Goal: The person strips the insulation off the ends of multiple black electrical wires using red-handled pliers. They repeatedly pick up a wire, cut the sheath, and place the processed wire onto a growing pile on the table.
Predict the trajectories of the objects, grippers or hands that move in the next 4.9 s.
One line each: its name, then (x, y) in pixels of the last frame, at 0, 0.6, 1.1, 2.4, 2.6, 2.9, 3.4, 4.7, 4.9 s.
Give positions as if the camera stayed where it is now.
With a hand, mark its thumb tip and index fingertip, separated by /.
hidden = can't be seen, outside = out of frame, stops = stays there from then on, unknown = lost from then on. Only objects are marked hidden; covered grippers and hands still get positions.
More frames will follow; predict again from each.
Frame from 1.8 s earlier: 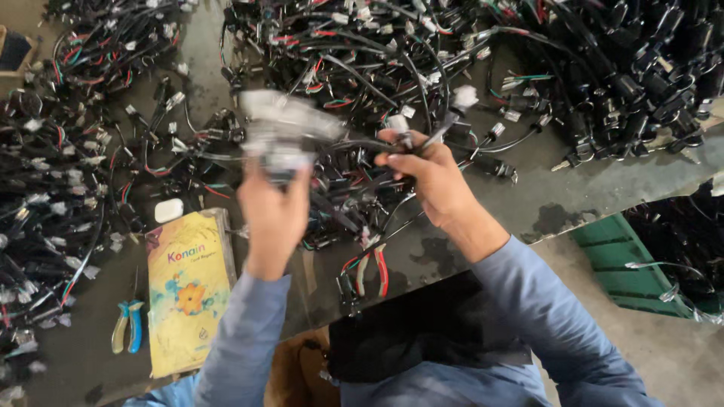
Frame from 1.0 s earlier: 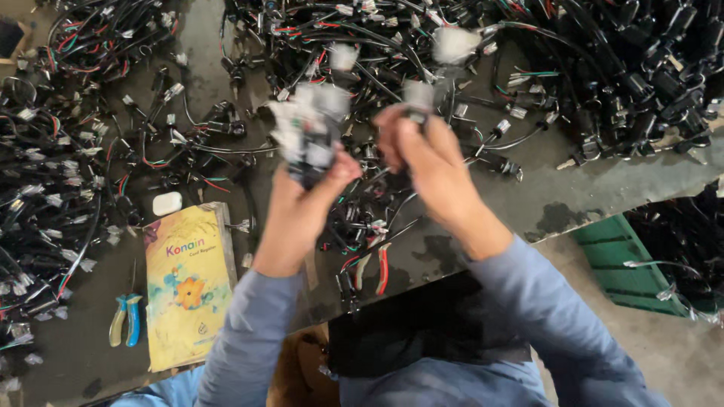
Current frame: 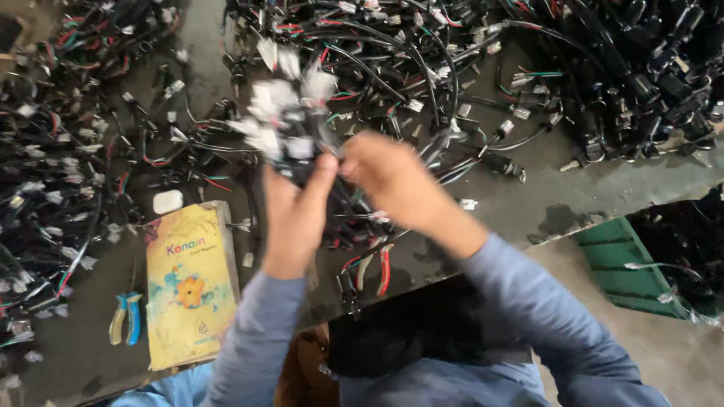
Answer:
large bundle of black wires with white connectors: (294, 141) (260, 150) (273, 163) (283, 199) (287, 199) stops
loose bunch of black wires: hidden hidden (404, 184) (401, 62) (380, 78) (397, 67) (443, 63) (404, 117) (391, 71)
left hand: (319, 159)/(313, 152) (291, 158)/(276, 148) (306, 166)/(282, 148) (302, 203)/(268, 186) (304, 209)/(277, 200) (301, 212)/(278, 201) (305, 212)/(283, 201) stops
right hand: (354, 160)/(357, 153) (380, 196)/(380, 184) (398, 228)/(389, 197) (434, 82)/(429, 43) (424, 77)/(409, 66) (418, 65)/(417, 46) (445, 76)/(460, 64) (429, 127)/(428, 112) (415, 88)/(427, 71)

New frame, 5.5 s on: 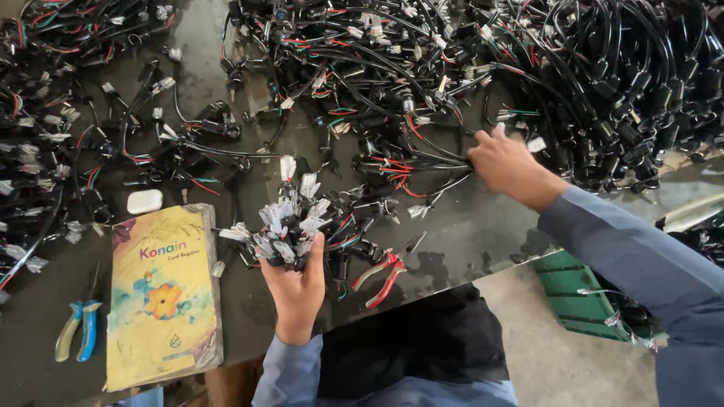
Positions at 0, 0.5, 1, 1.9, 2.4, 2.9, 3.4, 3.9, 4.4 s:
red-handled pliers: (386, 271) (386, 271) (386, 271) (386, 271) (392, 259) (378, 254) stops
large bundle of black wires with white connectors: (296, 226) (297, 221) (173, 232) (394, 181) (388, 181) stops
loose bunch of black wires: (436, 161) (433, 140) (399, 57) hidden hidden hidden hidden hidden hidden
black wire with switch and connector: hidden hidden hidden hidden hidden hidden (435, 304) (419, 300) (323, 292)
left hand: (319, 236)/(299, 226) (320, 235)/(301, 224) (217, 223)/(199, 219) (448, 212)/(429, 148) (384, 280)/(368, 249) (360, 272)/(334, 244) (404, 331)/(405, 325) (404, 329)/(406, 339) (342, 318)/(362, 306)
right hand: (484, 163)/(479, 157) (454, 171)/(470, 175) (464, 45)/(473, 43) (521, 180)/(542, 153) (422, 234)/(424, 220) (406, 248)/(411, 240) (455, 310)/(441, 302) (449, 299)/(436, 291) (400, 344)/(391, 337)

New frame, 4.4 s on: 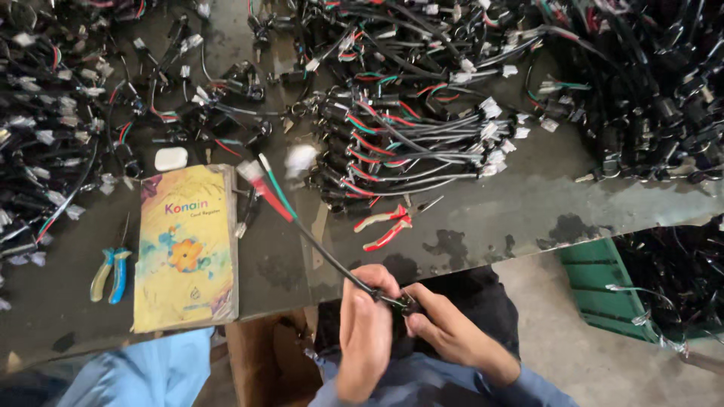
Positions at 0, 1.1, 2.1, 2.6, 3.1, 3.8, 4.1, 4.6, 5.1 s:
red-handled pliers: (391, 223) (391, 223) (391, 223) (402, 263) (431, 316) (417, 330) (416, 328) (417, 330) (425, 335)
black wire with switch and connector: (334, 260) (345, 263) (364, 296) (423, 224) (392, 269) (385, 266) (386, 262) (381, 263) (363, 329)
left hand: (350, 288)/(372, 277) (398, 310)/(383, 279) (437, 331)/(438, 325) (404, 279)/(394, 267) (442, 326)/(438, 308) (418, 346)/(412, 331) (417, 340)/(410, 327) (425, 345)/(413, 328) (429, 340)/(426, 318)
right hand: (409, 318)/(401, 310) (410, 323)/(404, 297) (437, 334)/(438, 339) (448, 303)/(447, 281) (445, 324)/(433, 299) (437, 322)/(434, 299) (435, 321)/(432, 300) (438, 319)/(441, 295) (452, 374)/(446, 351)

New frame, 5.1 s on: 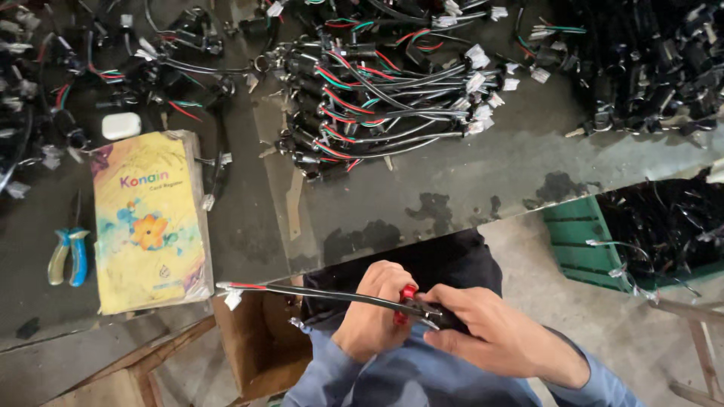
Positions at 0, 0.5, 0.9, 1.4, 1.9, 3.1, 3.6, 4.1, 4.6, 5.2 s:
red-handled pliers: (408, 301) (397, 284) (377, 184) (377, 184) (377, 184) (377, 184) (377, 184) (377, 184) (393, 230) (409, 279)
black wire with switch and connector: (345, 296) (521, 211) (540, 167) (568, 100) stops
black wire with switch and connector: hidden hidden (389, 89) (451, 256) (421, 249) (340, 256) (322, 260) (337, 270) (428, 191) (365, 239)
left hand: (413, 304)/(410, 283) (398, 290)/(389, 278) (387, 105)/(381, 83) (422, 288)/(425, 283) (398, 278)/(407, 291) (395, 292)/(380, 264) (407, 292)/(409, 276) (421, 308)/(421, 298) (398, 243)/(389, 236) (416, 296)/(411, 280)
right hand: (436, 337)/(430, 314) (505, 236)/(508, 221) (437, 276)/(446, 254) (474, 244)/(451, 236) (445, 253)/(444, 240) (400, 304)/(397, 274) (407, 298)/(406, 277) (418, 308)/(416, 310) (450, 271)/(448, 250) (428, 287)/(416, 257)

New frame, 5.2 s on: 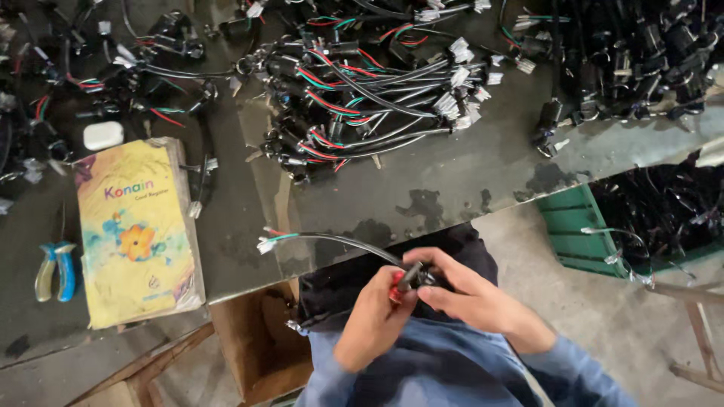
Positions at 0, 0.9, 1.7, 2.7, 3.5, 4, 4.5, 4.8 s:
red-handled pliers: (403, 283) (398, 286) (393, 301) (369, 179) stops
black wire with switch and connector: hidden hidden hidden (435, 252) (326, 249) (322, 247) (325, 246) (336, 239)
left hand: (411, 299)/(405, 283) (402, 295)/(392, 286) (397, 302)/(388, 292) (411, 294)/(415, 287) (322, 272)/(343, 279) (375, 271)/(366, 259) (380, 276)/(361, 250) (383, 273)/(365, 250)
right hand: (422, 290)/(409, 260) (410, 281)/(415, 260) (424, 292)/(424, 270) (477, 240)/(444, 238) (390, 310)/(389, 300) (396, 287)/(391, 280) (393, 293)/(390, 275) (389, 293)/(381, 279)

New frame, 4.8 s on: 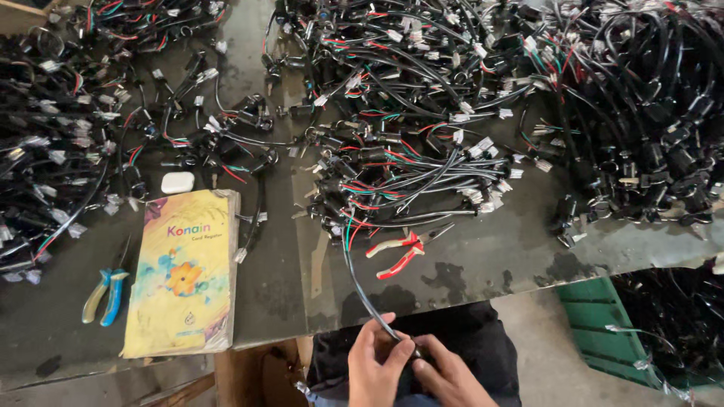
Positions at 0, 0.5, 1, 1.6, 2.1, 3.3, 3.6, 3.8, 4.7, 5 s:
red-handled pliers: (404, 249) (404, 249) (404, 249) (404, 249) (404, 249) (446, 352) (416, 361) (416, 382) (416, 357) (420, 361)
black wire with switch and connector: (366, 303) (388, 299) (379, 297) (385, 319) (382, 318) (425, 283) (426, 272) (417, 293) (391, 289) (384, 296)
left hand: (410, 343)/(393, 317) (415, 342)/(402, 319) (412, 347)/(400, 323) (431, 367)/(430, 350) (422, 376)/(425, 357) (457, 364)/(452, 345) (427, 382)/(420, 361) (422, 401)/(414, 381) (424, 371)/(409, 359) (426, 372)/(416, 353)
right hand: (414, 364)/(407, 350) (418, 354)/(412, 339) (421, 360)/(414, 344) (432, 377)/(436, 356) (431, 377)/(432, 362) (469, 371)/(454, 330) (462, 345)/(462, 314) (448, 361)/(446, 338) (438, 350)/(434, 327) (442, 349)/(443, 319)

